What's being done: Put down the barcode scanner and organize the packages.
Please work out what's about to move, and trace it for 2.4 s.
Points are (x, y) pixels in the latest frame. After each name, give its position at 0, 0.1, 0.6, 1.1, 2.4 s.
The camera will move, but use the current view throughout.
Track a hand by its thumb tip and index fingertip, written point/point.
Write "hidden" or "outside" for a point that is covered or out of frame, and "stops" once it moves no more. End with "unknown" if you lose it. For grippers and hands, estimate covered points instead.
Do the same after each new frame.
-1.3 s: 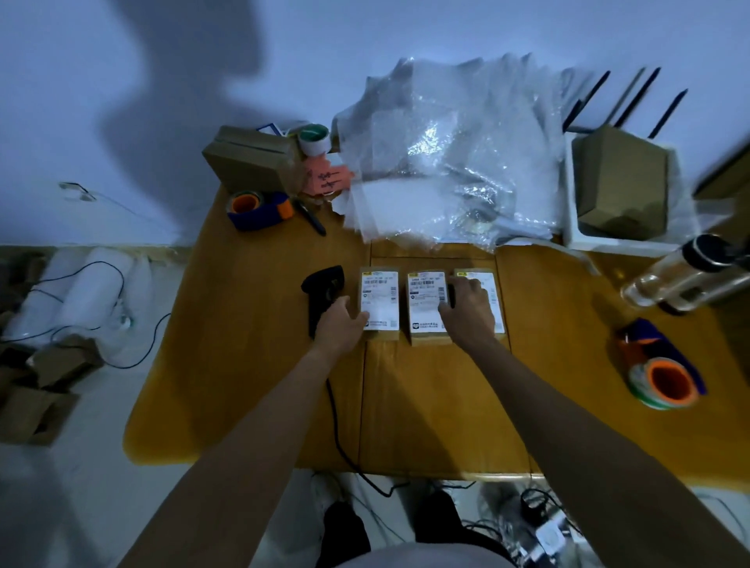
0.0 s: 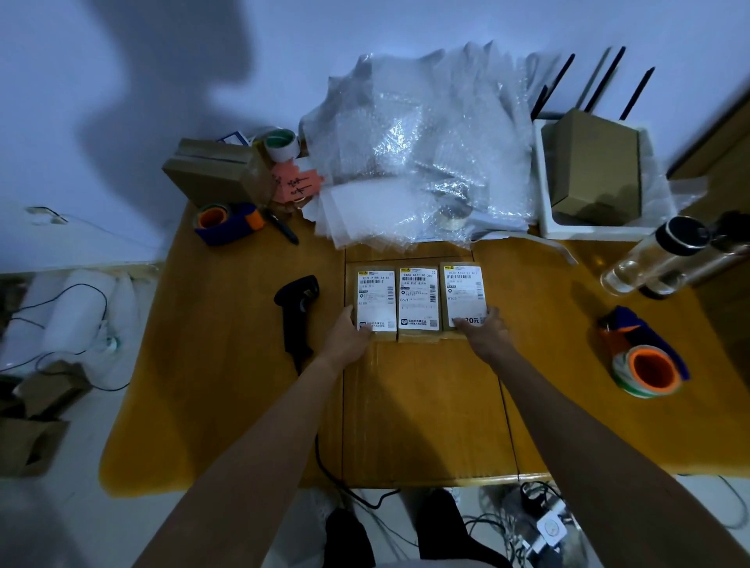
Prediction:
right hand: (452, 320)/(481, 310) (454, 321)/(484, 310) (456, 324)/(484, 310) (437, 324)/(490, 295) (444, 329)/(485, 304)

